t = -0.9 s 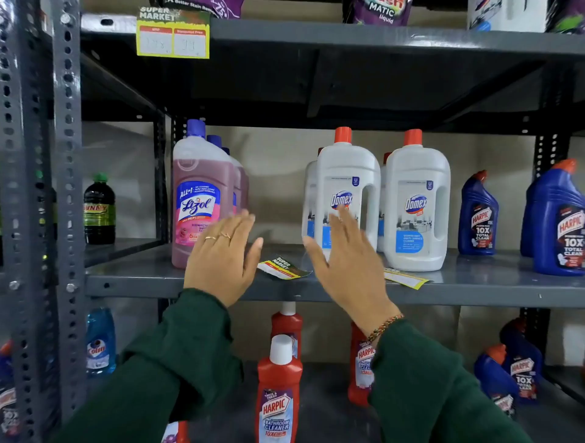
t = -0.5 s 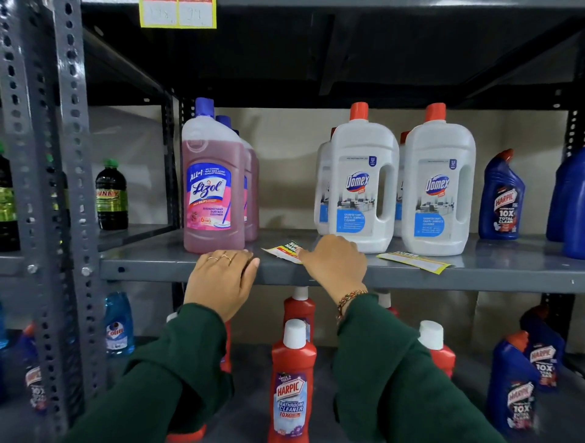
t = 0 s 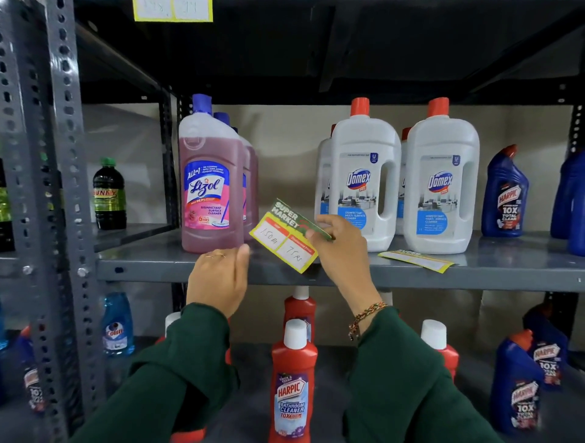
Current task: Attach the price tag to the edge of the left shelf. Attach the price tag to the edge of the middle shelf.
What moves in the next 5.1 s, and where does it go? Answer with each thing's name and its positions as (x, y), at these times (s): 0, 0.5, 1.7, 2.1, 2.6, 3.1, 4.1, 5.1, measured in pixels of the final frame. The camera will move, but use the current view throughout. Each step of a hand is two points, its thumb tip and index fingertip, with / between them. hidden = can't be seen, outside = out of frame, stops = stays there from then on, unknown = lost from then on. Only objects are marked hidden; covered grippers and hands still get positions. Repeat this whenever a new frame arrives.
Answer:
yellow price tag marked 150/75: (289, 237) (260, 293) (270, 290) (266, 290) (263, 288) (270, 288) stops
yellow price tag marked 200/160: (417, 260) (417, 260) (417, 260) (417, 260) (417, 260) (417, 260) (398, 247) (412, 292)
left hand: (238, 240)/(244, 246) (241, 267)/(245, 261) (253, 270)/(257, 273) (264, 255)/(256, 254) (245, 260)/(243, 247) (246, 259)/(244, 246) (387, 260)/(367, 261) (406, 269)/(394, 276)
right hand: (303, 232)/(303, 224) (280, 277)/(285, 272) (279, 265)/(293, 269) (269, 261)/(298, 233) (284, 256)/(296, 221) (299, 256)/(294, 228) (430, 238)/(429, 234) (430, 265)/(436, 273)

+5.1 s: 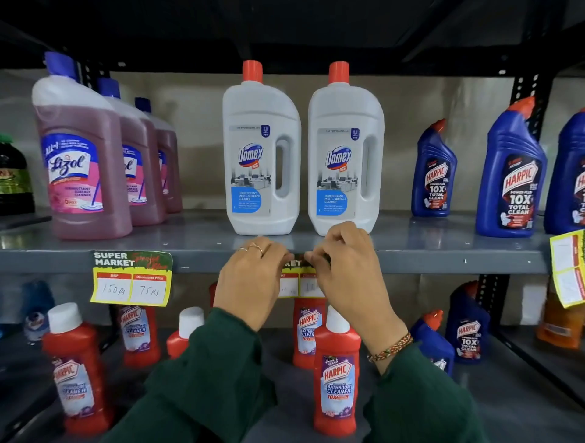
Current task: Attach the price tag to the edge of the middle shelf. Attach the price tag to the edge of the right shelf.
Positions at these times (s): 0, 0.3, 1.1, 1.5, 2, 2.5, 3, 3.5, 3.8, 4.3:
yellow price tag marked 120/100: (569, 269) (569, 269) (569, 269) (569, 269) outside (563, 264) outside (577, 278) (565, 278) (570, 276)
left hand: (285, 254)/(278, 262) (281, 257)/(279, 262) (268, 253)/(266, 245) (266, 252)/(266, 245) (469, 249)/(450, 242) (490, 251)/(465, 246) (584, 250)/(545, 241) (581, 256)/(551, 261) (549, 256)/(545, 247) (544, 253)/(541, 250)
right hand: (311, 250)/(319, 258) (306, 244)/(315, 250) (319, 248)/(330, 246) (330, 250)/(332, 248) (557, 251)/(540, 232) outside outside outside (577, 257)/(584, 239) outside/(584, 242)

